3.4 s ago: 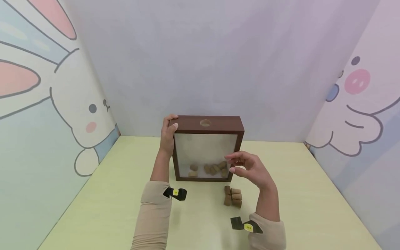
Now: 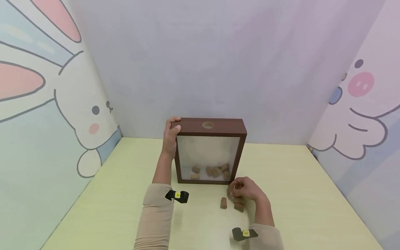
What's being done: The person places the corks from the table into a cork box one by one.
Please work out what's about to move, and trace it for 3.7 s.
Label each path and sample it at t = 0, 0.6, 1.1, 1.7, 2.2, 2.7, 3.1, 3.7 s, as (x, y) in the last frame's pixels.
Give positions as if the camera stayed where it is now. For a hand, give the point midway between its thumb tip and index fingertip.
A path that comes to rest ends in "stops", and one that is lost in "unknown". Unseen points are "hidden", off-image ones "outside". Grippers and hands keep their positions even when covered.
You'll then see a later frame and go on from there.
brown cork: (231, 191) (236, 184) (238, 175) (236, 162) (233, 151) (231, 142) (229, 132) (223, 121)
right hand: (233, 194) (238, 186) (240, 179) (238, 165) (235, 154) (232, 144) (231, 133) (224, 122)

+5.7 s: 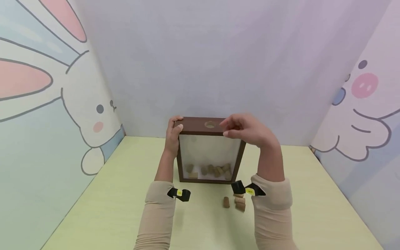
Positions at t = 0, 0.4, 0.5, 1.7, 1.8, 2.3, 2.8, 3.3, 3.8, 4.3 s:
brown cork: (238, 195) (238, 195) (238, 195) (238, 195) (238, 195) (238, 195) (238, 195) (239, 193) (237, 187) (237, 184)
right hand: (223, 131) (228, 145) (229, 149) (243, 179) (244, 179) (243, 183) (242, 185) (239, 192) (238, 188) (238, 186)

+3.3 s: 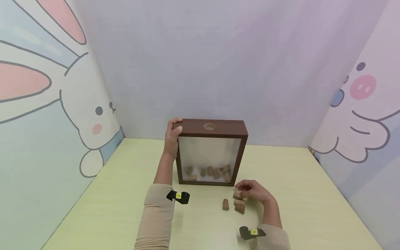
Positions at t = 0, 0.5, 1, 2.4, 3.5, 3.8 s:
brown cork: (238, 195) (237, 189) (236, 186) (232, 167) (231, 140) (228, 130)
right hand: (239, 194) (238, 190) (238, 188) (234, 168) (233, 140) (229, 129)

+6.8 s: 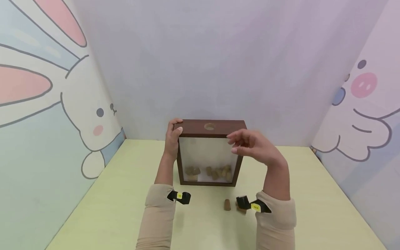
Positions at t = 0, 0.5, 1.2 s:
right hand: (232, 146) (232, 165) (238, 181)

